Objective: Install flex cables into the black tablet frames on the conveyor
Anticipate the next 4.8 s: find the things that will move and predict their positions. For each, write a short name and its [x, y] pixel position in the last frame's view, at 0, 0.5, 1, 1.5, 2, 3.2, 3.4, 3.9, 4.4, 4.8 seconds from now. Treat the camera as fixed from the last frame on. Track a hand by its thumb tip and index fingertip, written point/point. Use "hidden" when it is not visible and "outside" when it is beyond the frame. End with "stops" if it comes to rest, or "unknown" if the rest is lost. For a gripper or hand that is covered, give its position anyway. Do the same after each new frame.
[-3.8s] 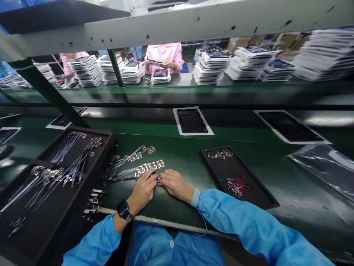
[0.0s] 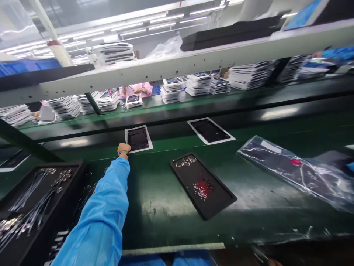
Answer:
black tablet frame on white sheet: [138, 138] [142, 152] [148, 171] [147, 198] stops
flex cable with small board: hidden hidden hidden hidden hidden [88, 156] [121, 173] [148, 180] [153, 182] [153, 185]

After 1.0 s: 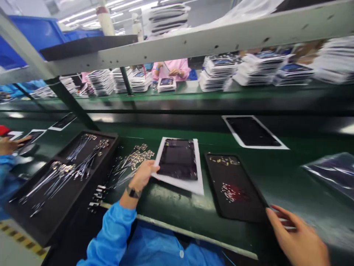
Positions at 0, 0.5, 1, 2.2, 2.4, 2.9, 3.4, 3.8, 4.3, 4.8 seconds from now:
black tablet frame on white sheet: [178, 159] [173, 183] stops
flex cable with small board: hidden hidden hidden [128, 131] [158, 154] [178, 167] [183, 170] [182, 173] stops
left hand: [163, 166]/[160, 166] [145, 177]/[147, 175] [150, 153]/[150, 152] [130, 132]/[127, 129] [158, 151]/[157, 148] [179, 164]/[180, 164] [181, 169]/[182, 171] stops
right hand: [265, 208]/[265, 208] [227, 197]/[224, 193] [240, 182]/[235, 179] [231, 175]/[231, 175] [219, 171]/[218, 171] [188, 169]/[188, 170] [185, 175]/[185, 178] stops

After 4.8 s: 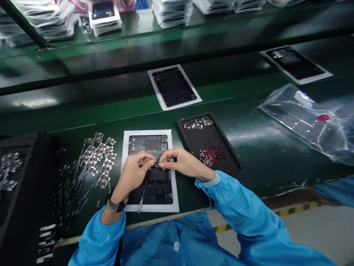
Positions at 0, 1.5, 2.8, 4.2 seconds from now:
flex cable with small board: [156, 163] [125, 152] [138, 164] [157, 202]
left hand: [155, 160]/[157, 162] [132, 150]/[127, 145] [148, 161]/[144, 153] [160, 199]/[149, 196]
right hand: [159, 166]/[161, 167] [156, 191]/[160, 193] [158, 193]/[154, 192] [161, 200]/[160, 203]

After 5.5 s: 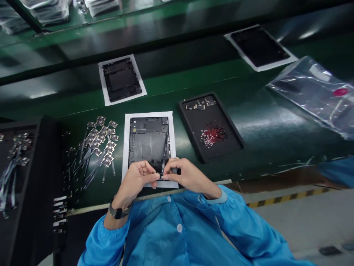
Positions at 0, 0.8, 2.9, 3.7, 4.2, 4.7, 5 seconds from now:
black tablet frame on white sheet: [149, 146] [149, 153] hidden [100, 73] stops
black tablet frame on white sheet: [122, 79] [122, 79] [122, 79] [333, 62] [159, 155] stops
flex cable with small board: [161, 174] [98, 85] stops
left hand: [162, 174]/[154, 173] [144, 120]/[146, 115] unknown
right hand: [162, 176]/[163, 179] [257, 209]/[186, 184] [248, 137]/[206, 138] [212, 131]/[211, 127] [207, 132]/[206, 133] [214, 123]/[215, 120] [164, 144]/[166, 145]

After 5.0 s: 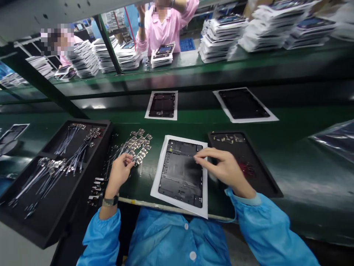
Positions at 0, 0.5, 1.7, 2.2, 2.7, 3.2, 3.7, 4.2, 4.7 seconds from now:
flex cable with small board: [132, 161] [176, 162] [181, 166] [182, 166] [182, 167] [181, 165] [166, 150] [172, 149] [193, 182]
left hand: [134, 162]/[133, 160] [182, 162]/[176, 157] [185, 163]/[181, 160] [186, 163]/[181, 161] [186, 166]/[182, 162] [184, 162]/[181, 159] [169, 148]/[166, 143] [175, 152]/[170, 147] [193, 181]/[192, 178]
right hand: [195, 158]/[195, 160] [183, 164]/[183, 168] [188, 166]/[187, 168] [188, 165]/[187, 168] [187, 167]/[186, 168] [188, 164]/[187, 163] [187, 184]/[187, 186] [191, 182]/[189, 186] [194, 182]/[193, 186]

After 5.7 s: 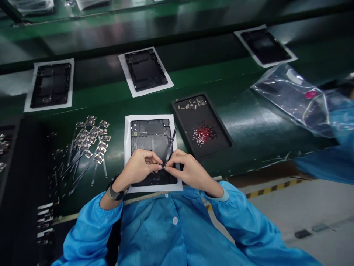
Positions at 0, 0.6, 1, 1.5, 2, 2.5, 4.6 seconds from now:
black tablet frame on white sheet: [152, 150] [152, 150] [152, 150] [152, 150] [152, 150] [151, 158] [115, 71]
black tablet frame on white sheet: [145, 70] [145, 70] [145, 70] [145, 70] [145, 70] [114, 73] [153, 135]
flex cable with small board: [164, 166] [163, 167] [163, 167] [164, 167] [153, 163] [153, 165] [153, 165]
left hand: [161, 167]/[162, 165] [163, 169]/[161, 166] [164, 169]/[161, 166] [166, 171]/[161, 167] [152, 165]/[152, 168] [132, 122]/[133, 115] [96, 50]/[96, 48]
right hand: [165, 167]/[165, 171] [163, 168]/[164, 172] [163, 169]/[164, 171] [163, 169]/[165, 171] [167, 142]/[163, 141] [134, 77]/[140, 77] [175, 147]/[170, 144]

